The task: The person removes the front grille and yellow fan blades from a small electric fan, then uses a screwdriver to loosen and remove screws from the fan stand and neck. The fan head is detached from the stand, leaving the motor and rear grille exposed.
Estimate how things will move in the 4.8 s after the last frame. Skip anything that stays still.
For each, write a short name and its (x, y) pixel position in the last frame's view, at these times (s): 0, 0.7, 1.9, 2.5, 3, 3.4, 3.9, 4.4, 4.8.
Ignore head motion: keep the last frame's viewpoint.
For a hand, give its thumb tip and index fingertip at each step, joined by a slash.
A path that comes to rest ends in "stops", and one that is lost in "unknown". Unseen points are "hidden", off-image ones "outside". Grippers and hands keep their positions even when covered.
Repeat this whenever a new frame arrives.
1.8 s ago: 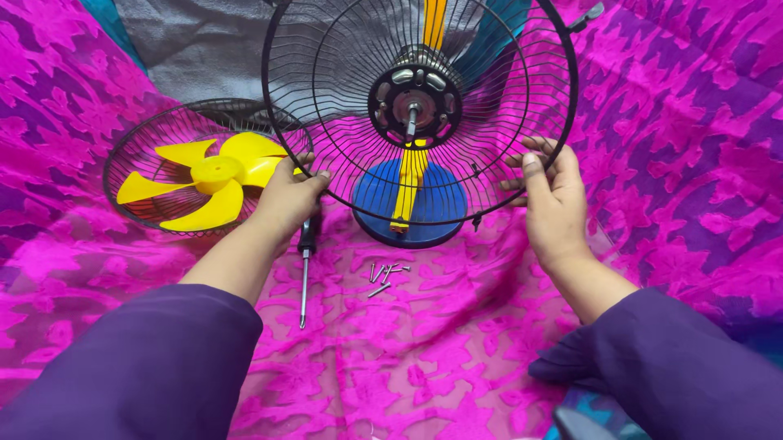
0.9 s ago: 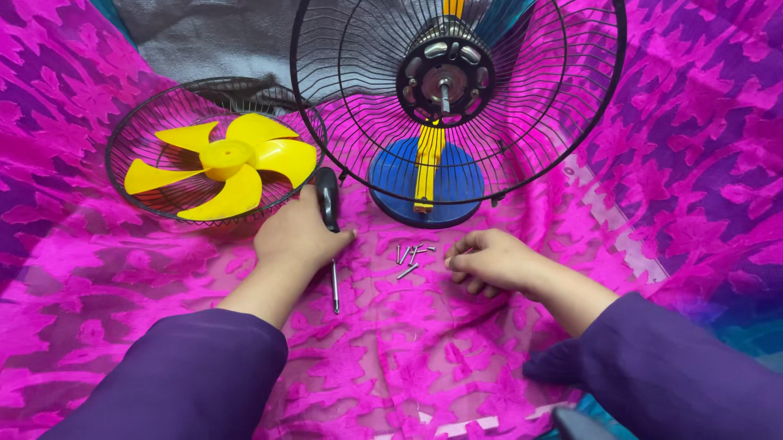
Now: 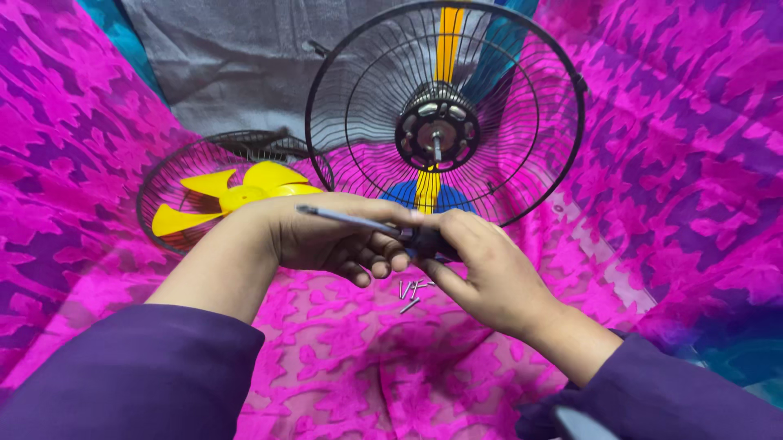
black-handled screwdriver: (406, 236) (503, 140) (522, 52) (472, 59) (527, 67) (518, 96) (488, 84) (531, 45) (501, 60)
left hand: (414, 219)/(410, 258) (448, 0)/outside outside outside outside outside outside outside outside
right hand: (421, 269)/(418, 224) (535, 123)/(463, 138) (549, 37)/(507, 35) (512, 38)/(432, 55) (569, 59)/(499, 58) (550, 85)/(485, 76) (516, 69)/(451, 65) (558, 44)/(522, 9) (534, 33)/(481, 18)

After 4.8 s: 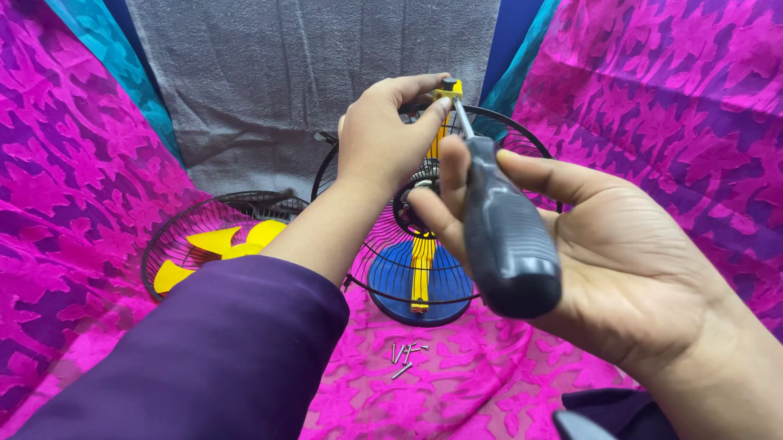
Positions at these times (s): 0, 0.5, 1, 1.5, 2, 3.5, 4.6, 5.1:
black-handled screwdriver: (483, 171) (518, 164) (469, 166) (487, 173) (487, 179) (499, 189) (510, 175) (485, 190)
right hand: (507, 154)/(466, 145) (533, 115)/(493, 134) (499, 142)/(443, 147) (513, 140)/(466, 154) (513, 153)/(464, 167) (521, 170)/(475, 181) (519, 121)/(471, 143) (504, 160)/(453, 188)

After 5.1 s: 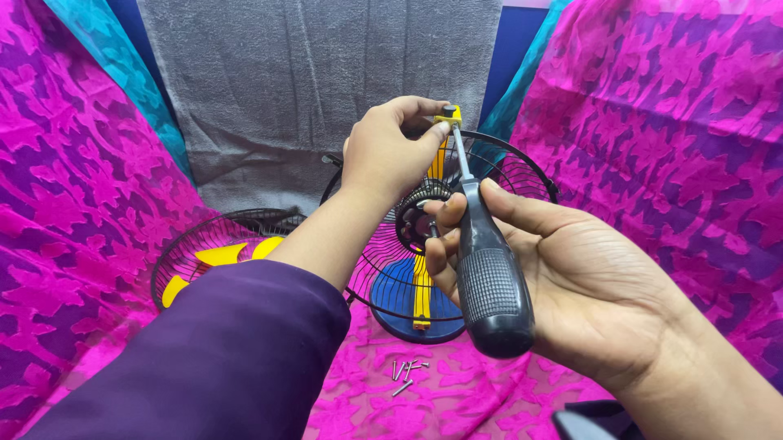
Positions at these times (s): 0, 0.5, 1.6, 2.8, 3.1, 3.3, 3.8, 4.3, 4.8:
black-handled screwdriver: (475, 210) (479, 207) (475, 196) (500, 205) (505, 201) (477, 206) (496, 196) (493, 187) (499, 194)
right hand: (491, 183)/(445, 209) (493, 196)/(453, 193) (490, 186)/(455, 178) (499, 152)/(448, 174) (505, 184)/(480, 183) (492, 178)/(446, 193) (501, 180)/(435, 175) (494, 139)/(436, 163) (505, 181)/(474, 176)

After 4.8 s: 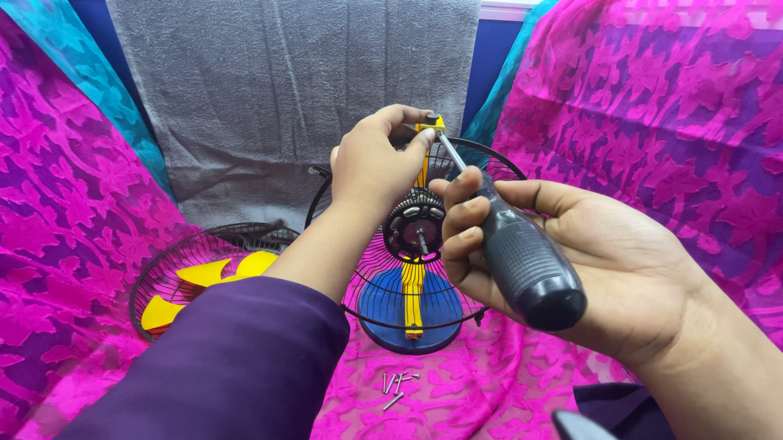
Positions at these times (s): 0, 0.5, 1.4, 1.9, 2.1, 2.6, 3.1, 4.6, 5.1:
black-handled screwdriver: (485, 199) (493, 200) (494, 199) (467, 210) (481, 203) (449, 213) (493, 203) (493, 203) (470, 223)
right hand: (490, 187)/(460, 183) (504, 155)/(459, 177) (501, 165)/(477, 174) (478, 174)/(443, 205) (484, 164)/(451, 198) (474, 194)/(433, 209) (492, 186)/(475, 187) (495, 190)/(454, 185) (472, 183)/(440, 203)

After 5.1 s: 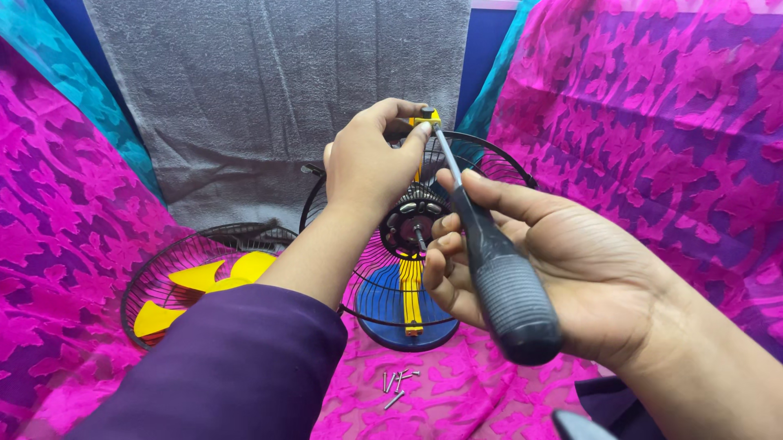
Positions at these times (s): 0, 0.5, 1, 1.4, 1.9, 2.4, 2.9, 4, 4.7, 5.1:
black-handled screwdriver: (469, 216) (458, 237) (470, 241) (464, 288) (445, 353) (451, 369) (448, 369) (457, 364) (460, 408) (461, 408)
small yellow plastic clamp plate: (423, 121) (423, 120) (427, 127) (431, 124) (433, 137) (383, 299) (322, 361) hidden (334, 370) (334, 370)
short silver screw: hidden (433, 123) (445, 129) hidden hidden hidden hidden hidden (330, 374) (330, 374)
left hand: (428, 128)/(421, 116) (423, 130)/(418, 102) (438, 129)/(441, 122) (443, 126)/(436, 122) (436, 152)/(420, 144) (387, 310)/(375, 300) (317, 355)/(308, 350) (337, 366)/(329, 356) (416, 336)/(414, 334) (416, 331)/(420, 332)
right hand: (470, 175)/(438, 196) (438, 240)/(439, 202) (449, 253)/(459, 213) (448, 302)/(458, 266) (443, 373)/(436, 336) (447, 388)/(441, 351) (446, 389)/(441, 354) (450, 378)/(455, 355) (469, 397)/(452, 421) (469, 396)/(452, 418)

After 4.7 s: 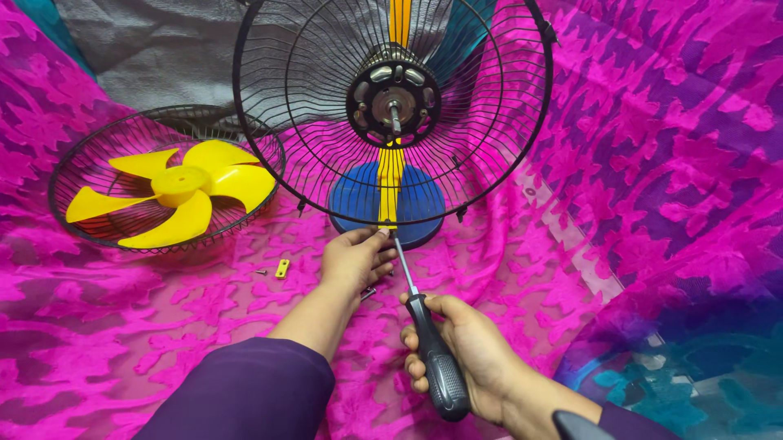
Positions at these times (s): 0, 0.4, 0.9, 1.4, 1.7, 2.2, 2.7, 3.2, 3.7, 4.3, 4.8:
right hand: (430, 297)/(408, 320) (430, 296)/(409, 317) (435, 303)/(407, 303) (432, 301)/(403, 302) (434, 303)/(406, 301) (434, 300)/(409, 303) (432, 300)/(408, 306) (435, 301)/(406, 300) (432, 299)/(411, 308) (395, 296)/(397, 299) (423, 287)/(399, 288)

